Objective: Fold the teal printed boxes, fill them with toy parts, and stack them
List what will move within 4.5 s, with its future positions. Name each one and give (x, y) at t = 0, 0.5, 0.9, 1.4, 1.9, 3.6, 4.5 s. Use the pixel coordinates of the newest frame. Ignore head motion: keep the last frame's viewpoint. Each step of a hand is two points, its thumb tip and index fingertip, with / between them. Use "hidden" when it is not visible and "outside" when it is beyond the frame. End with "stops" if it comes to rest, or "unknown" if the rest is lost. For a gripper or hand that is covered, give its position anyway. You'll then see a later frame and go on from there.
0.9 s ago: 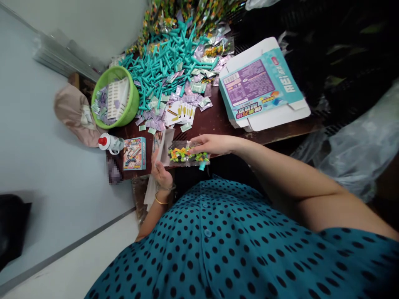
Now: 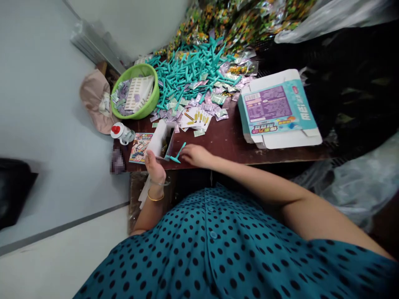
teal printed toy box: (161, 141) (155, 149) (166, 156) (163, 154) (163, 156) (202, 143) (191, 155)
teal T-shaped plastic tool: (178, 154) (180, 160) (182, 151) (185, 136) hidden hidden hidden
left hand: (144, 150)/(151, 143) (130, 144)/(139, 139) (151, 145)/(159, 143) (149, 144)/(157, 143) (153, 144)/(162, 144) (204, 137)/(205, 121) (196, 166)/(200, 157)
right hand: (182, 156)/(179, 153) (188, 165)/(178, 162) (172, 147)/(159, 141) (182, 140)/(178, 134) (174, 147)/(167, 142) (213, 134)/(202, 133) (210, 159)/(229, 132)

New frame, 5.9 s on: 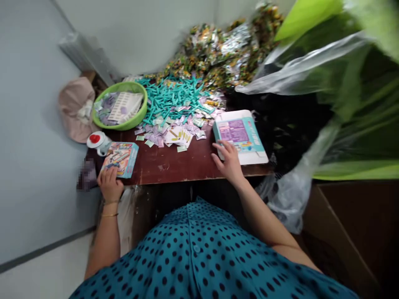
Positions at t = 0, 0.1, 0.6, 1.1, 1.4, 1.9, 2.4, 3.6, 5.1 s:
teal printed toy box: (240, 136) (240, 136) (240, 136) (176, 161) (179, 172) (185, 183) (186, 187) (185, 188) (167, 164)
left hand: (120, 180)/(119, 168) (131, 176)/(131, 165) (201, 171)/(203, 167) (166, 165)/(166, 156) (168, 170)/(169, 161) (174, 171)/(173, 162) (176, 167)/(180, 166) (174, 171)/(174, 169) (182, 177)/(185, 168)
right hand: (211, 154)/(212, 144) (218, 151)/(228, 139) (225, 150)/(223, 149) (188, 171)/(193, 153) (185, 170)/(183, 167) (194, 169)/(193, 160) (189, 164)/(186, 162) (193, 171)/(188, 169) (196, 148)/(199, 140)

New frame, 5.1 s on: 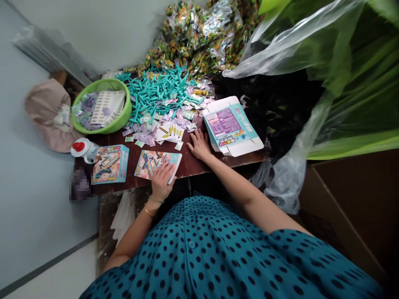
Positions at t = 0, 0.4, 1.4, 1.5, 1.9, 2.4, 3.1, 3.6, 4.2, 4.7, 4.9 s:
teal printed toy box: (158, 165) (143, 164) (143, 176) (153, 175) (151, 166) (147, 162) (152, 163) stops
white card with pickaxe picture: hidden hidden (163, 133) (162, 135) (163, 133) (167, 133) (176, 180) (174, 171) (171, 162) (159, 155) (160, 161)
black lattice toy frame: hidden hidden hidden hidden hidden hidden hidden (295, 100) (174, 152) (184, 119) (192, 124)
left hand: (175, 177)/(177, 167) (131, 171)/(137, 164) (127, 190)/(133, 179) (151, 194)/(156, 182) (164, 181)/(165, 174) (155, 180)/(159, 166) (173, 173)/(174, 168) (169, 162)/(169, 159) (165, 160)/(169, 157) (154, 155)/(155, 153) (158, 159)/(158, 157)
right hand: (187, 143)/(189, 134) (186, 143)/(187, 133) (162, 143)/(161, 134) (165, 140)/(164, 132) (167, 137)/(168, 138) (165, 136)/(163, 135) (250, 106)/(257, 101) (310, 85)/(291, 92) (173, 148)/(176, 149) (184, 116)/(186, 116) (187, 97)/(188, 94)

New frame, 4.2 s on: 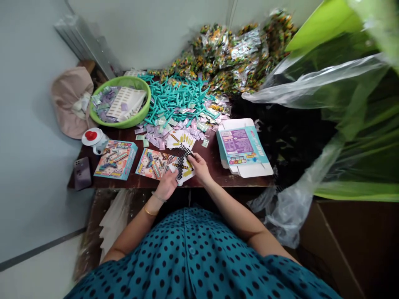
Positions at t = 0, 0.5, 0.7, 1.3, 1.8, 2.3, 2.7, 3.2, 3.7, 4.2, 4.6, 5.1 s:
white card with pickaxe picture: (181, 169) (169, 159) (169, 165) (184, 164) (196, 149) (199, 150) (199, 150) (199, 150) (199, 150) (197, 152) (201, 158) (201, 159)
black lattice toy frame: (184, 159) (199, 130) (205, 137) stops
clear bag of colorful toy bricks: hidden hidden hidden (221, 80) (237, 108) (180, 185) (166, 174) (163, 171) (167, 177) (173, 192) (171, 192) (176, 194)
teal T-shaped plastic tool: hidden hidden hidden hidden hidden hidden hidden (196, 117) (165, 171) (171, 185) (170, 186) (175, 188)
left hand: (177, 167)/(181, 164) (165, 159)/(166, 157) (168, 164)/(167, 161) (179, 158)/(181, 158) (195, 144)/(191, 140) (174, 167)/(181, 167) (162, 164)/(166, 164) (159, 164)/(161, 161) (166, 170)/(164, 166) (173, 181)/(171, 176) (171, 182)/(171, 177) (177, 182)/(176, 179)
right hand: (187, 157)/(188, 157) (202, 127)/(203, 127) (207, 110)/(208, 107) (218, 74)/(218, 80) (246, 115)/(249, 119) (180, 183)/(179, 180) (177, 153)/(177, 156) (196, 120)/(195, 124) (173, 188)/(167, 180) (196, 152)/(195, 145) (199, 168)/(200, 159) (199, 168)/(200, 160)

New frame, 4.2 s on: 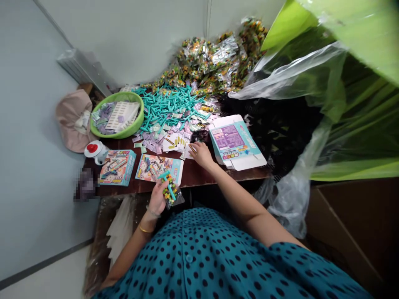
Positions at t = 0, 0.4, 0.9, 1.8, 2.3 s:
right hand: (190, 152)/(189, 146) (196, 167)/(196, 159) stops

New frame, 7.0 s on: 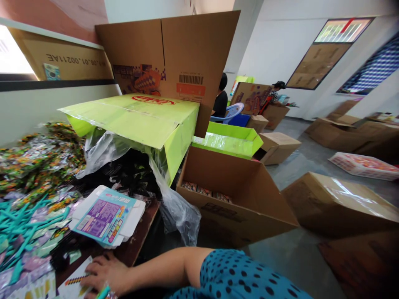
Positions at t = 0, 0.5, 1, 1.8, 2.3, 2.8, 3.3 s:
right hand: outside/(82, 284) (91, 297)/(82, 287) outside outside outside outside outside

